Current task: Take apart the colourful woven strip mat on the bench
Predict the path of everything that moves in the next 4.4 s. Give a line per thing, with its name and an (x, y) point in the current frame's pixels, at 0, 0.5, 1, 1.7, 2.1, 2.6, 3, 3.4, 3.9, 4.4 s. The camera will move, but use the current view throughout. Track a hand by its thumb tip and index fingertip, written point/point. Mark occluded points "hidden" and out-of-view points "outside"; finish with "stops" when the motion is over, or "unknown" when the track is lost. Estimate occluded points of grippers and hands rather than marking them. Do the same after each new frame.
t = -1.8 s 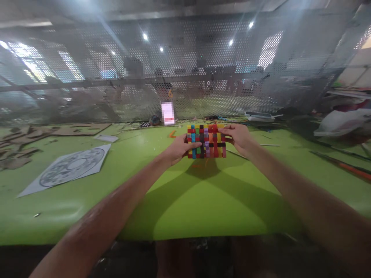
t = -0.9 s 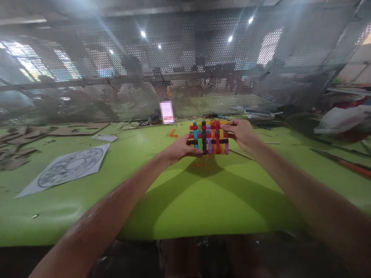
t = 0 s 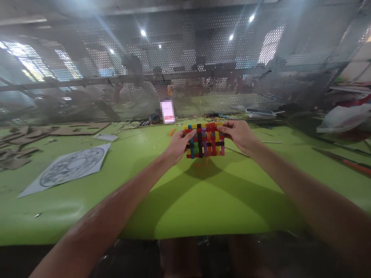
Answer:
colourful woven strip mat: (205, 141) (202, 140) (203, 140) (206, 145) (209, 146) stops
left hand: (198, 129)/(197, 132) (192, 127)/(189, 131) (191, 127)/(192, 129) (196, 131)/(187, 130) (198, 138)/(193, 130) (191, 142)/(193, 125) (190, 145)/(196, 135) (187, 146)/(190, 145) (189, 142)/(190, 140) (193, 141)/(192, 135)
right hand: (213, 127)/(218, 129) (212, 127)/(220, 130) (213, 127)/(220, 131) (213, 130)/(219, 131) (215, 129)/(222, 129) (219, 129)/(225, 128) (215, 132)/(220, 132) (212, 131)/(216, 130) stops

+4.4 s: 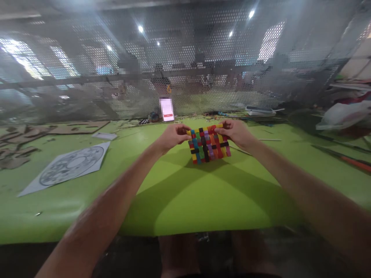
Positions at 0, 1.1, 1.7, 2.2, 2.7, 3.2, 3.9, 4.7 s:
colourful woven strip mat: (209, 144) (210, 148) (204, 151) (204, 150) (207, 152) (208, 152) (211, 160) (221, 155)
red strip: hidden hidden hidden (214, 140) (226, 144) (236, 141) (218, 148) (161, 143)
left hand: (194, 139)/(192, 133) (198, 138)/(193, 135) (194, 140)/(191, 138) (193, 141)/(190, 136) (196, 143)/(193, 138) (195, 145)/(196, 139) (191, 144)/(186, 146) (154, 143)/(151, 144)
right hand: (212, 130)/(217, 129) (214, 132)/(218, 131) (223, 138)/(213, 133) (227, 143)/(216, 134) (233, 146)/(228, 146) (226, 141)/(218, 136) (224, 147)/(223, 150) (234, 144)/(229, 146)

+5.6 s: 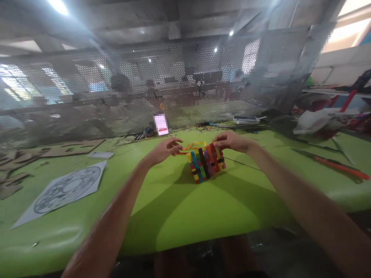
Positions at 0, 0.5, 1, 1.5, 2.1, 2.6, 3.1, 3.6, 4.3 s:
colourful woven strip mat: (207, 162) (202, 147) (202, 147) (200, 147) (201, 150) (201, 151) (204, 154) (197, 152) (197, 147)
red strip: (179, 153) (161, 158) (161, 158) (161, 158) (161, 158) (161, 158) (161, 158) hidden hidden
grey strip: hidden hidden hidden hidden hidden hidden hidden (213, 144) (222, 133)
left hand: (180, 145)/(180, 144) (195, 145)/(193, 145) (192, 143)/(189, 146) (191, 143)/(189, 145) (190, 148)/(181, 147) (189, 148)/(179, 145) (192, 150)/(189, 145) (188, 148)/(182, 143) (187, 145)/(180, 138)
right hand: (212, 147)/(212, 148) (209, 140)/(209, 138) (210, 142)/(215, 140) (210, 142)/(211, 142) (211, 144)/(215, 144) (211, 147)/(219, 143) (213, 149)/(214, 140) (214, 145)/(217, 146) (238, 127)/(240, 125)

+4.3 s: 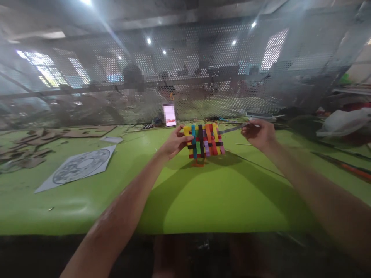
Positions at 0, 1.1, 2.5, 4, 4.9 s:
left hand: (193, 138)/(187, 130) (195, 133)/(195, 133) (195, 138)/(195, 138) (193, 139)/(189, 140) (194, 141)/(191, 142)
right hand: (251, 123)/(254, 122) (214, 142)/(212, 141) (221, 139)/(222, 136) stops

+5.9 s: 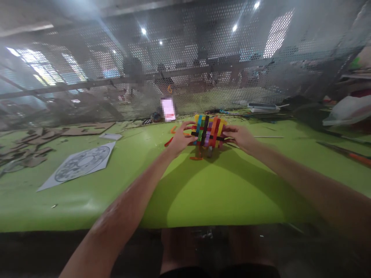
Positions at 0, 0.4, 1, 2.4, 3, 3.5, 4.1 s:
colourful woven strip mat: (208, 131) (209, 130) (205, 130) (195, 122) (208, 130) (204, 130) (207, 130)
red strip: (209, 130) (210, 127) (203, 126) (220, 148) stops
left hand: (198, 138)/(194, 124) (199, 134)/(200, 134) (196, 134)/(198, 134) (184, 128)/(188, 121) (198, 140)/(199, 126) (205, 138)/(204, 128) (204, 137)/(203, 133)
right hand: (221, 134)/(219, 131) (219, 132)/(221, 127) (223, 135)/(226, 132) (220, 135)/(219, 134) (216, 132)/(221, 135) (215, 135)/(217, 138) (216, 134)/(222, 136)

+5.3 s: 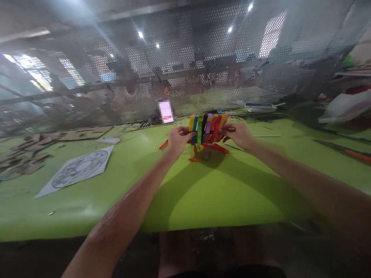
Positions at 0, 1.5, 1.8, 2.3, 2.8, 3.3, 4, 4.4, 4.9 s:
colourful woven strip mat: (208, 130) (207, 131) (208, 130) (208, 130) (211, 135) (209, 139) (210, 132) (207, 132) (206, 130)
left hand: (199, 132)/(191, 132) (197, 134)/(192, 135) (197, 135)/(195, 136) (196, 135)/(197, 131) (195, 137)/(197, 135) (194, 139)/(197, 135) (200, 143)/(197, 126) (198, 140)/(195, 125) (200, 140)/(194, 123)
right hand: (215, 131)/(219, 134) (217, 133)/(221, 135) (219, 132)/(222, 134) (218, 133)/(226, 136) (226, 134)/(225, 134) (221, 136)/(228, 141) (222, 130)/(224, 132) (219, 130)/(219, 130) (222, 129)/(219, 128)

